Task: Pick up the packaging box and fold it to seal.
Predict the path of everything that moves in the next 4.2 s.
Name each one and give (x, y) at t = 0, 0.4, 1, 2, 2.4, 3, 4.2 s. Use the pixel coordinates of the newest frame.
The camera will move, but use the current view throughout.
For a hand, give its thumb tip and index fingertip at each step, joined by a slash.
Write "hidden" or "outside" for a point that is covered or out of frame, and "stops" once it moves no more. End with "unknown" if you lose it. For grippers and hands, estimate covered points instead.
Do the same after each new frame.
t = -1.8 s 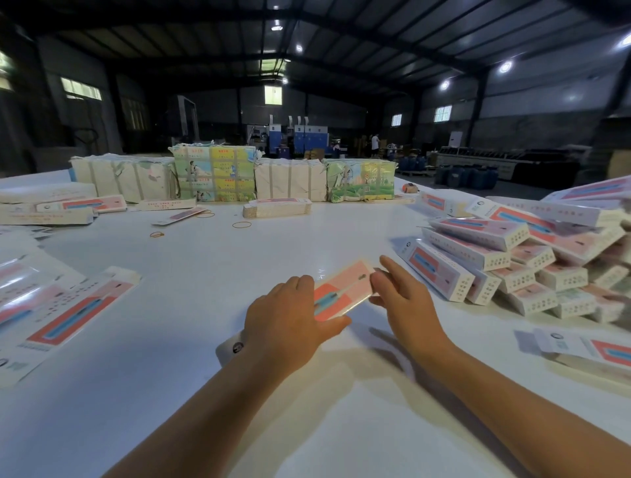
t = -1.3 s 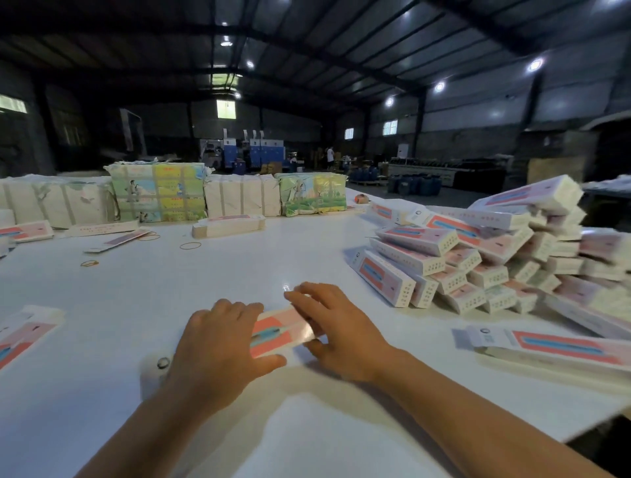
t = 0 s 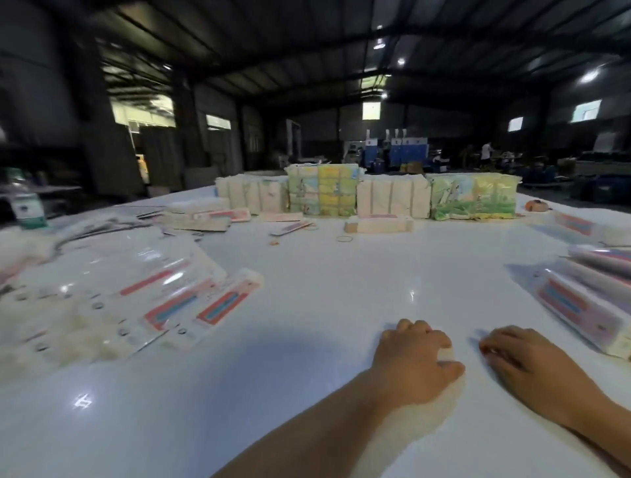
pink and white packaging box: (217, 309) hidden hidden (435, 348) (432, 338) (433, 337) (436, 347)

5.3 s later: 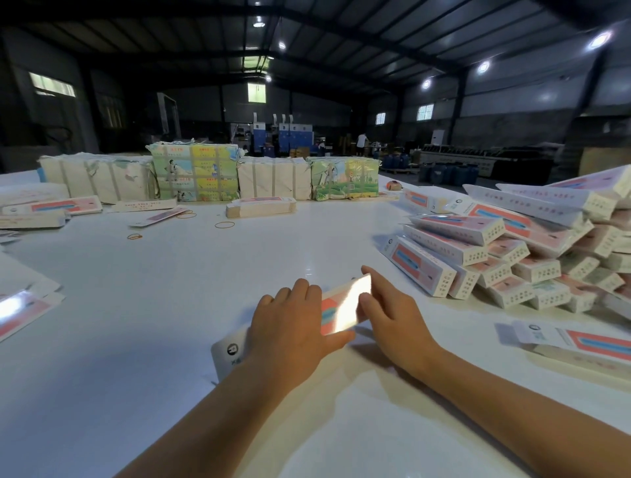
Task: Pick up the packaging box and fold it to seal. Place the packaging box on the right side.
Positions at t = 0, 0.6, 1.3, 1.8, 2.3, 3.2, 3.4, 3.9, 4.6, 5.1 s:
pink and white packaging box: (301, 320) (298, 317) (289, 309) (576, 170) (557, 183) stops
pink and white packaging box: hidden hidden hidden hidden hidden outside outside (187, 323) (287, 339) (295, 314)
left hand: (354, 322)/(320, 288) (353, 308)/(307, 285) (321, 330)/(303, 277) (351, 336)/(345, 344) (350, 328)/(348, 328) (9, 326)/outside (11, 340)/outside (197, 269)/(193, 291) (295, 292)/(287, 312) (330, 333)/(301, 291)
right hand: (365, 288)/(349, 282) (360, 280)/(350, 280) (350, 317)/(339, 275) (596, 167)/(608, 178) (423, 197)/(412, 196) (358, 316)/(356, 309) (363, 310)/(360, 304) (350, 311)/(352, 322) (352, 303)/(350, 313) (368, 292)/(369, 298)

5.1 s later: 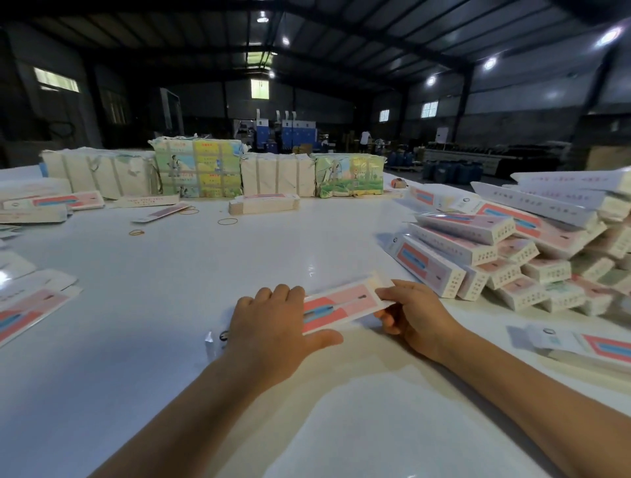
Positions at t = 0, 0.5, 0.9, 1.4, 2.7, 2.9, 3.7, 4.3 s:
pink and white packaging box: (301, 315) (288, 314) (294, 319) (296, 316) (310, 318) (311, 321) (296, 314) (397, 190)
left hand: (337, 336)/(307, 291) (334, 326)/(287, 301) (338, 330)/(296, 302) (343, 327)/(299, 298) (354, 334)/(316, 297) (353, 339)/(319, 292) (342, 315)/(301, 292) (344, 333)/(332, 318)
right hand: (376, 293)/(377, 299) (361, 293)/(351, 297) (363, 291)/(354, 276) (366, 283)/(370, 267) (389, 279)/(365, 260) (376, 280)/(363, 264) (366, 288)/(348, 287) (420, 223)/(427, 206)

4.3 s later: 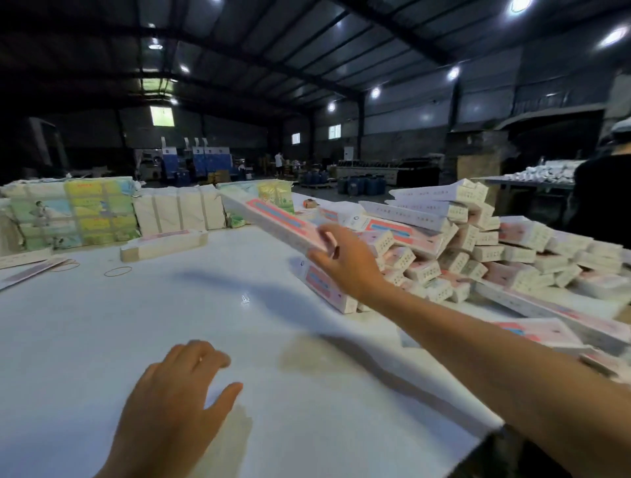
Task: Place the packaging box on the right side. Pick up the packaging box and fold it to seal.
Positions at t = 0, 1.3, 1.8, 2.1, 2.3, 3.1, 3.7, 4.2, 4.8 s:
pink and white packaging box: (279, 223) hidden hidden hidden hidden (395, 206) stops
pink and white packaging box: outside outside outside outside outside (122, 412) (169, 396) (122, 382) (152, 397)
left hand: (237, 381)/(228, 365) (230, 374)/(227, 366) outside outside outside (165, 342)/(157, 378) (234, 400)/(207, 328) (217, 354)/(185, 338) (243, 366)/(206, 347)
right hand: (308, 249)/(314, 232) (263, 355)/(267, 367) unknown

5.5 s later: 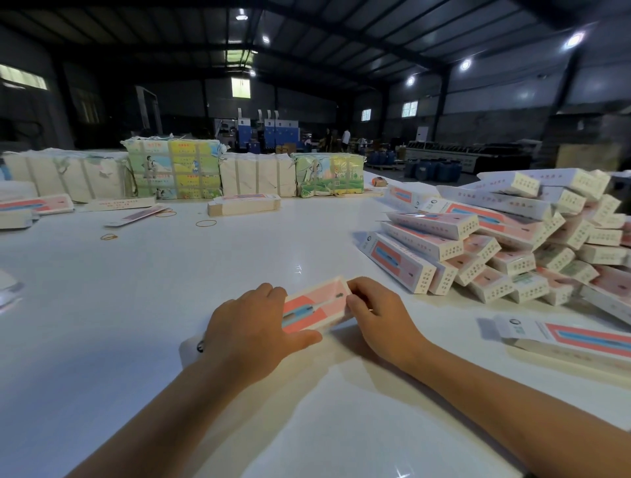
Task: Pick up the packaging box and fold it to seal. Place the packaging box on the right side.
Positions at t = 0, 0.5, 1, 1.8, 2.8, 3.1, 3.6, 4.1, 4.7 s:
pink and white packaging box: (278, 319) (289, 319) (288, 317) (288, 322) (273, 320) (270, 319) (368, 187) (515, 170) (508, 172)
left hand: (323, 324)/(291, 297) (334, 331)/(299, 301) (335, 326)/(299, 292) (328, 353)/(294, 316) (324, 315)/(284, 289) (311, 351)/(281, 315) (332, 348)/(328, 339) (335, 349)/(333, 349) (335, 333)/(336, 323)
right hand: (349, 292)/(338, 299) (347, 294)/(340, 280) (357, 277)/(335, 276) (357, 283)/(344, 264) (342, 290)/(337, 289) (342, 323)/(328, 263) (398, 222)/(413, 199) (542, 154)/(557, 156) (348, 306)/(344, 311)

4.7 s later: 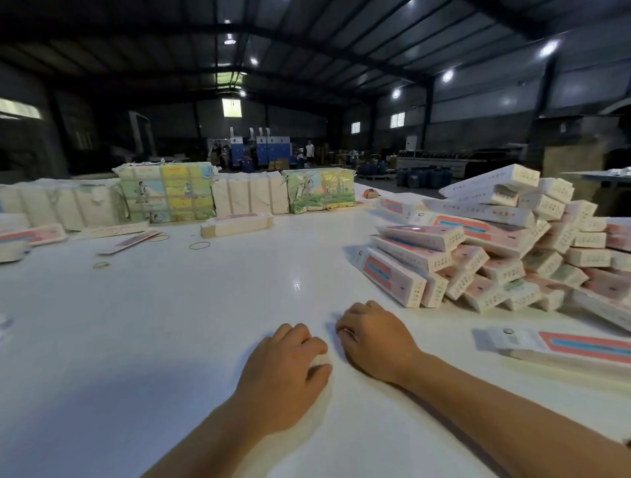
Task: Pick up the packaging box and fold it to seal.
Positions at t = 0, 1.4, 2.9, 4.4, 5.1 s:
pink and white packaging box: hidden outside (283, 334) (290, 339) (284, 343)
flat pink and white packaging box: hidden outside (92, 350) stops
left hand: (328, 354)/(330, 343) outside (324, 339)/(287, 295) (336, 342)/(299, 307) (334, 339)/(294, 306)
right hand: (341, 325)/(338, 330) (352, 338)/(343, 341) (362, 289)/(358, 299) (348, 300)/(342, 285) (342, 290)/(332, 306)

